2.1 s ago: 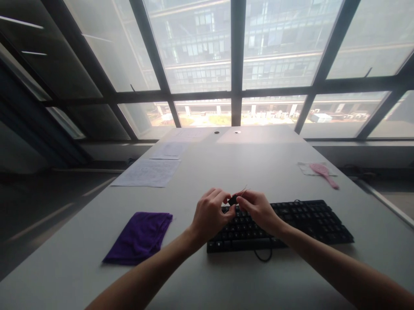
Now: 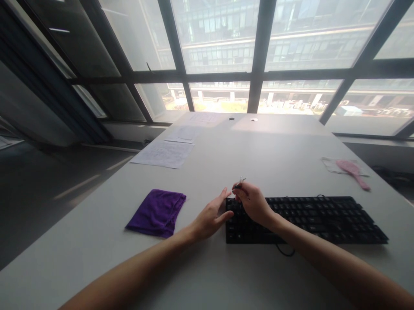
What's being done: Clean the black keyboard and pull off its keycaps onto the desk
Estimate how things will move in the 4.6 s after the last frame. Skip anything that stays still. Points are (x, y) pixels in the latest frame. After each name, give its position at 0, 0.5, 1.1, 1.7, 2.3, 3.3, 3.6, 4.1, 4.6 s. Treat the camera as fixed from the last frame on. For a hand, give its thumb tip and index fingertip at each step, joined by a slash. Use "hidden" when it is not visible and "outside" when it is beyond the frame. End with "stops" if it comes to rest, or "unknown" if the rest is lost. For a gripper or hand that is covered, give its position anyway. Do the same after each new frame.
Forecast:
wire keycap puller: (237, 187) (235, 186) (232, 194) (235, 192) (236, 191) (240, 186) stops
black keycap: hidden hidden hidden hidden (229, 199) (204, 154) (203, 152) stops
left hand: (233, 213)/(227, 187) (233, 214)/(230, 191) (232, 208)/(236, 198) (232, 202)/(233, 200) (230, 201)/(229, 190) (205, 158)/(206, 154) (205, 154)/(205, 151) (204, 154)/(202, 148) (205, 154)/(201, 146)
right hand: (235, 189)/(233, 194) (233, 188)/(233, 196) (230, 197)/(229, 203) (232, 195)/(230, 199) (233, 193)/(230, 198) (236, 188)/(233, 195) stops

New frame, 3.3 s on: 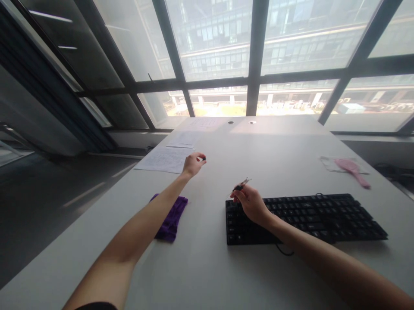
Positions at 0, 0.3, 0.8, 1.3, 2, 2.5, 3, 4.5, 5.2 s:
wire keycap puller: (239, 188) (239, 188) (238, 189) (239, 188) (246, 184) (244, 187) (242, 189) (243, 195) (245, 190)
left hand: (206, 162)/(206, 158) (205, 159)/(206, 156) (204, 158)/(203, 153) (205, 158)/(201, 151) (232, 204)/(238, 198) (231, 204)/(237, 197) (232, 204)/(237, 198) (243, 201)/(242, 203) (242, 202)/(241, 192)
right hand: (235, 190)/(233, 197) (235, 191)/(233, 197) (235, 191)/(233, 197) (235, 192)/(233, 197) (244, 187)/(244, 194) (242, 190)/(242, 197) (240, 192)/(242, 199) (241, 198)/(240, 203) (243, 191)/(240, 197)

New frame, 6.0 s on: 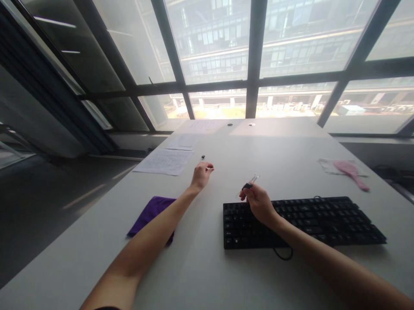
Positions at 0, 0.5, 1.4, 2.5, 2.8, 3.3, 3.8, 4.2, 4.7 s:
black keycap: (208, 168) (205, 158) stops
left hand: (213, 169)/(214, 168) (207, 160)/(207, 158) (203, 157)/(201, 152) (209, 159)/(202, 148) (208, 158)/(201, 148) (207, 159)/(201, 149) (206, 158)/(200, 149) (207, 157)/(199, 148) (239, 195)/(244, 197)

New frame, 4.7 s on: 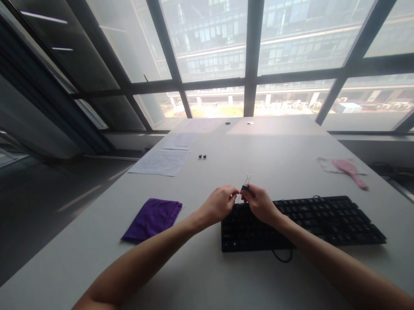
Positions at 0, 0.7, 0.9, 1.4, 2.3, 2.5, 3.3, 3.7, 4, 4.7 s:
wire keycap puller: (245, 189) (241, 194) (241, 201) (245, 199) (249, 191) (250, 190) stops
black keycap: hidden hidden hidden hidden hidden (246, 201) (209, 156) stops
left hand: (237, 196)/(242, 198) (234, 206)/(240, 209) (235, 209)/(240, 211) (244, 206)/(241, 210) (244, 206)/(246, 201) (244, 207)/(249, 201) (209, 158)/(210, 157) (207, 156)/(208, 154) (207, 158)/(209, 153) (237, 201)/(247, 200)
right hand: (243, 192)/(243, 199) (240, 197)/(244, 205) (241, 203)/(244, 211) (243, 201)/(242, 208) (247, 194)/(246, 200) (248, 192)/(249, 199) (249, 191)/(246, 199) (249, 192)/(246, 200) (249, 192)/(246, 200) (250, 192)/(251, 198)

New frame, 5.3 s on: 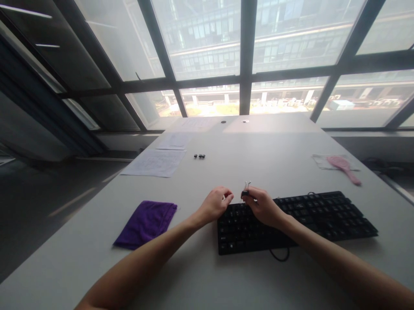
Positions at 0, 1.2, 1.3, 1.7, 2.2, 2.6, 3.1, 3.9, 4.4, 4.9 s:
left hand: (233, 196)/(234, 200) (234, 196)/(233, 200) (231, 191)/(230, 194) (219, 184)/(222, 175) (210, 173)/(216, 171) (205, 183)/(209, 183) (199, 177)/(198, 175) (246, 243)/(240, 202) (243, 205)/(244, 198) (244, 199)/(245, 201)

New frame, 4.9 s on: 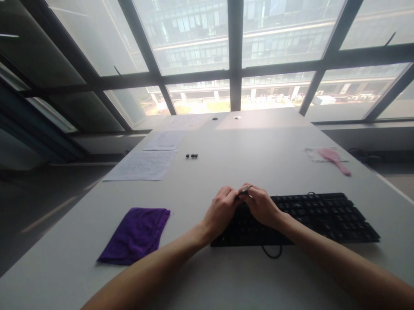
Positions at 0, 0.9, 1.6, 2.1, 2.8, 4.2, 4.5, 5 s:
wire keycap puller: (243, 193) (250, 182) (248, 184) (248, 183) (247, 184) (247, 184) (251, 182) (251, 183)
black keycap: hidden (218, 166) (199, 154) stops
left hand: (241, 199)/(242, 200) (219, 170)/(221, 164) (199, 156)/(200, 155) (198, 156)/(201, 154) (202, 155)/(203, 154) (193, 158)/(195, 150) (211, 166)/(215, 164) (233, 197)/(241, 196)
right hand: (242, 194)/(241, 201) (247, 184)/(245, 191) (246, 187)/(244, 194) (246, 186)/(244, 193) (246, 187)/(244, 195) (245, 187)/(243, 195) (247, 183)/(245, 189) (249, 186)/(249, 193)

